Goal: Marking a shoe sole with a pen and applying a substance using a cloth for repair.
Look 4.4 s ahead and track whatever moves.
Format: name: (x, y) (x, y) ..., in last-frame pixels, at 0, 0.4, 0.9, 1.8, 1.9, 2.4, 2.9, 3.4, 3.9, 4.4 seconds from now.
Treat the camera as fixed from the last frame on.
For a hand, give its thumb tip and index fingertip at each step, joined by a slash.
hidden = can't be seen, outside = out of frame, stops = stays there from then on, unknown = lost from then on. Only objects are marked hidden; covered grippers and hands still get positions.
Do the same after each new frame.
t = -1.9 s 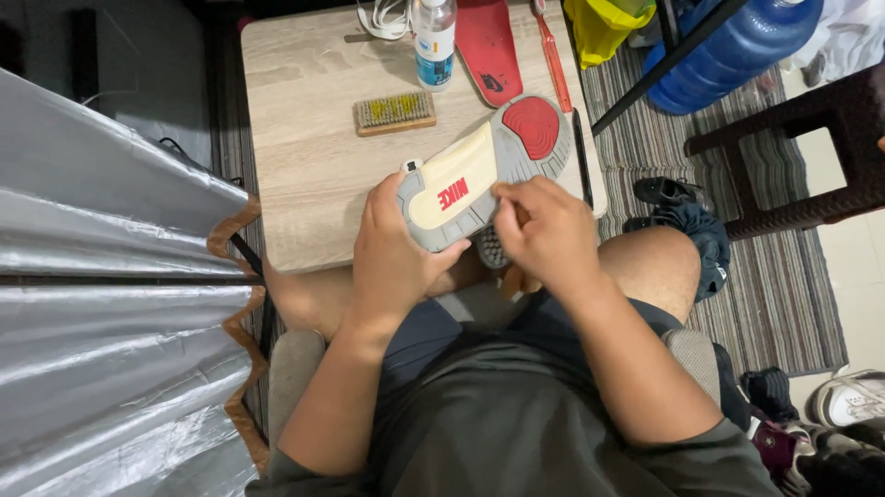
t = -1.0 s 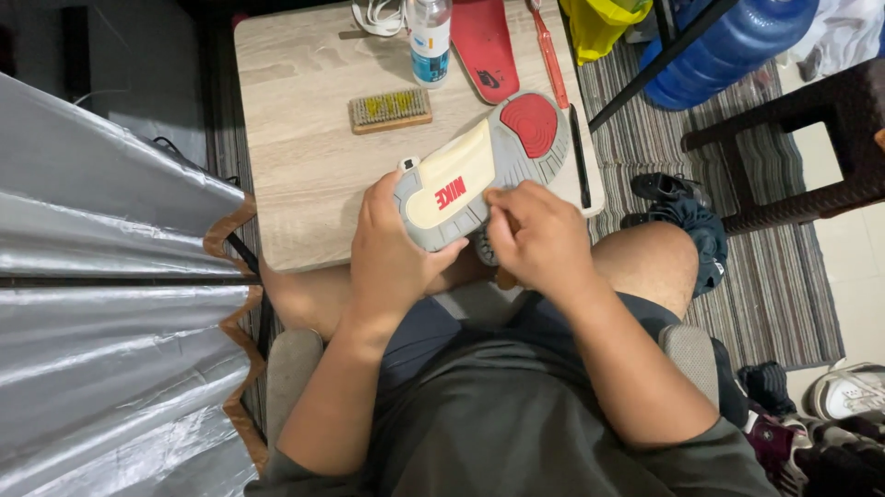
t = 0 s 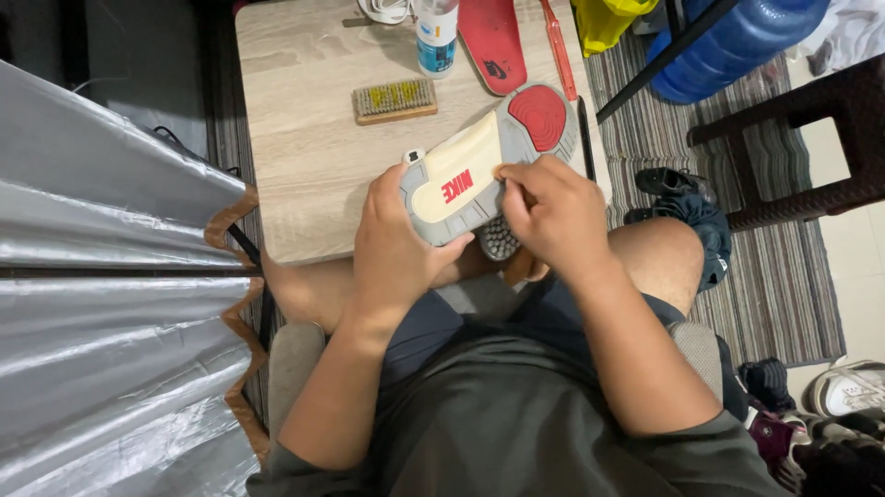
small brown cloth: (519, 266) (505, 278) (503, 276) (517, 276) (529, 272) (515, 277) (499, 278) (523, 265) (525, 277) (513, 286)
right hand: (510, 181)/(499, 173) (489, 208)/(477, 203) (488, 210)/(474, 206) (509, 210)/(498, 204) (522, 202)/(511, 197) (512, 208)/(499, 199) (502, 214)/(487, 207) (518, 178)/(511, 171) (519, 185)/(511, 180) (510, 210)/(498, 203)

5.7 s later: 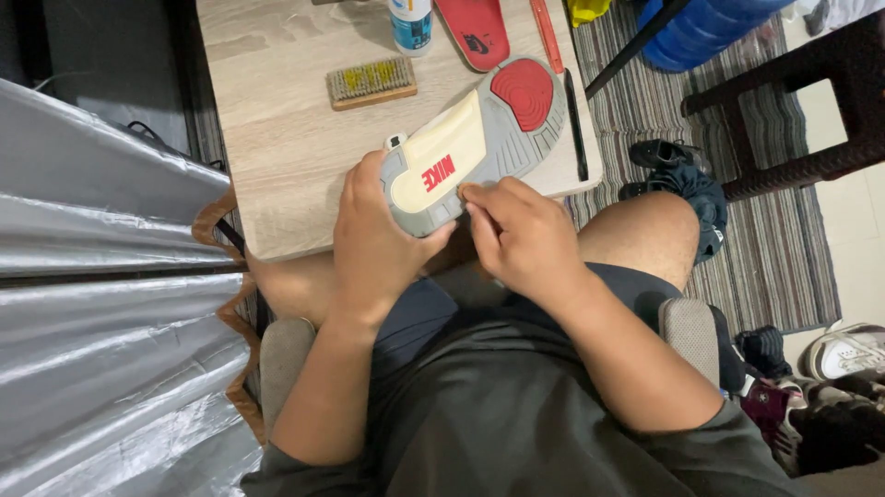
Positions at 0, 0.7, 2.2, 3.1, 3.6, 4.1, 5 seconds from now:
small brown cloth: (465, 192) (493, 276) (508, 262) (469, 193) (473, 188) (503, 253) (471, 259)
right hand: (467, 203)/(459, 196) (489, 200)/(473, 191) (515, 191)/(511, 179) (475, 200)/(472, 192) (481, 199)/(471, 190) (494, 173)/(493, 164) (471, 198)/(456, 188)

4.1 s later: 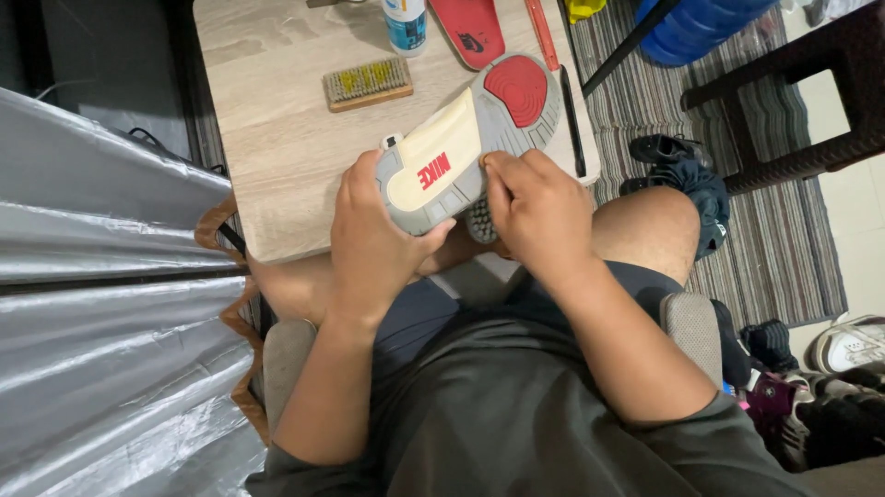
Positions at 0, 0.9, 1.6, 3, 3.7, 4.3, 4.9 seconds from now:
small brown cloth: (501, 250) (469, 256) (471, 263) (484, 262) (490, 177) (513, 243) (520, 243)
right hand: (490, 170)/(489, 161) (468, 196)/(453, 186) (456, 194)/(449, 184) (481, 196)/(480, 188) (494, 187)/(486, 182) (511, 174)/(507, 170) (519, 170)/(515, 165)

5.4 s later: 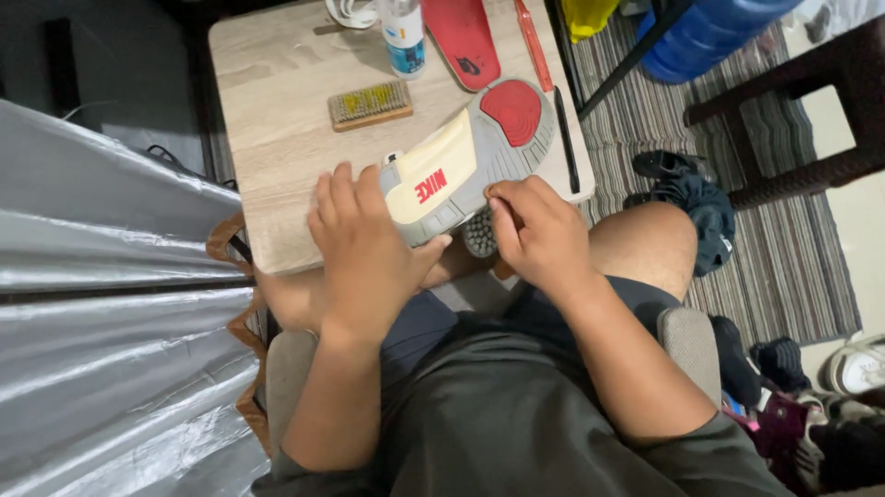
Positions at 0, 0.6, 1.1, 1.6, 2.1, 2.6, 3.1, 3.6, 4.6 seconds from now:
small brown cloth: (503, 269) (524, 261) (511, 266) (507, 261) (518, 262) (514, 263) (546, 258) (521, 265) (527, 258)
left hand: (444, 252)/(373, 169) (483, 214)/(441, 134) stops
right hand: (493, 199)/(488, 191) (519, 180)/(516, 177) (492, 191)/(496, 185) (495, 191)/(505, 183) (508, 201)/(497, 194) (504, 203)/(495, 197) (530, 185)/(523, 176) (511, 195)/(506, 190) (515, 194)/(509, 187)

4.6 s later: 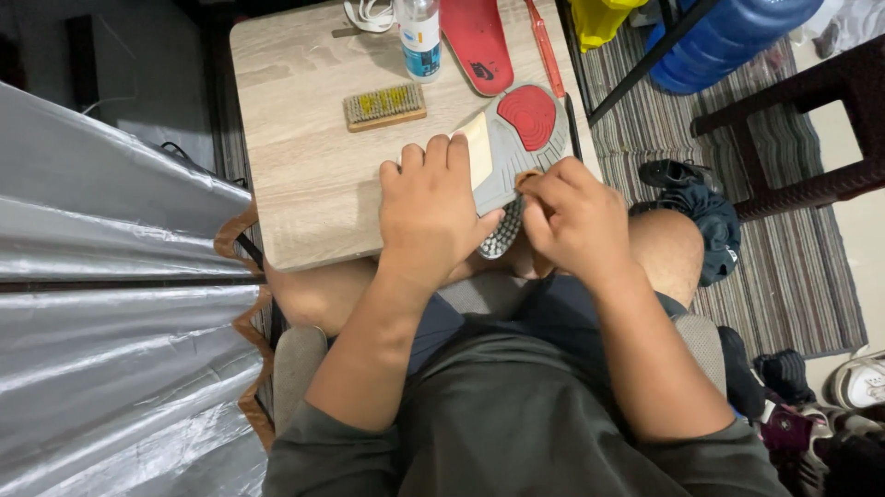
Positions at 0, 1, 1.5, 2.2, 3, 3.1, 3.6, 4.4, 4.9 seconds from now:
right hand: (526, 197)/(521, 191) (519, 199)/(517, 197) (528, 180)/(523, 169) (526, 172)/(521, 158) (525, 176)/(521, 159) (528, 182)/(522, 165) (522, 175)/(519, 159) (526, 176)/(519, 160) (536, 198)/(530, 181)

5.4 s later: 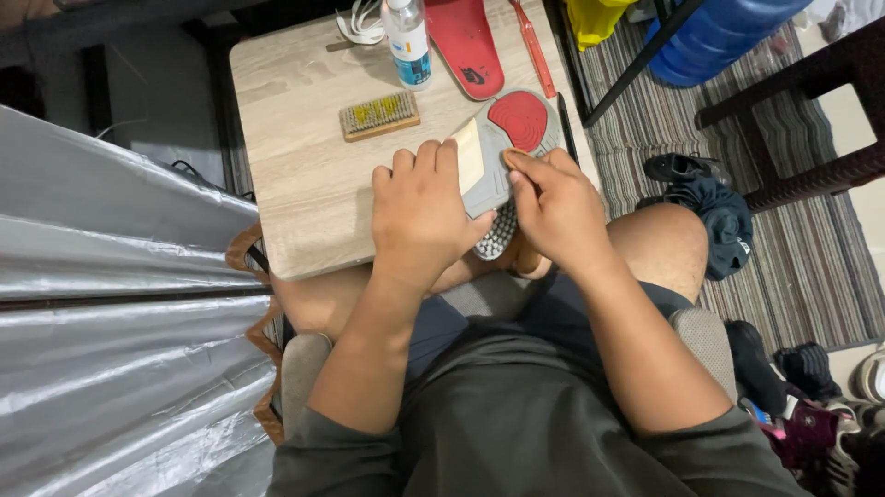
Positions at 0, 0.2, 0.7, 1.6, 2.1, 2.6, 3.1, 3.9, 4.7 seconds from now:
small brown cloth: (526, 257) (519, 260) (524, 255) (523, 260) (531, 264) (534, 278) (524, 257) (522, 257) (521, 263)
right hand: (511, 175)/(504, 156) (521, 192)/(513, 174) (511, 176)/(504, 157) (514, 185)/(504, 161) (509, 178)/(500, 159) (522, 194)/(512, 172) (516, 189)/(505, 167) (515, 187)/(506, 166) (510, 191)/(499, 169)

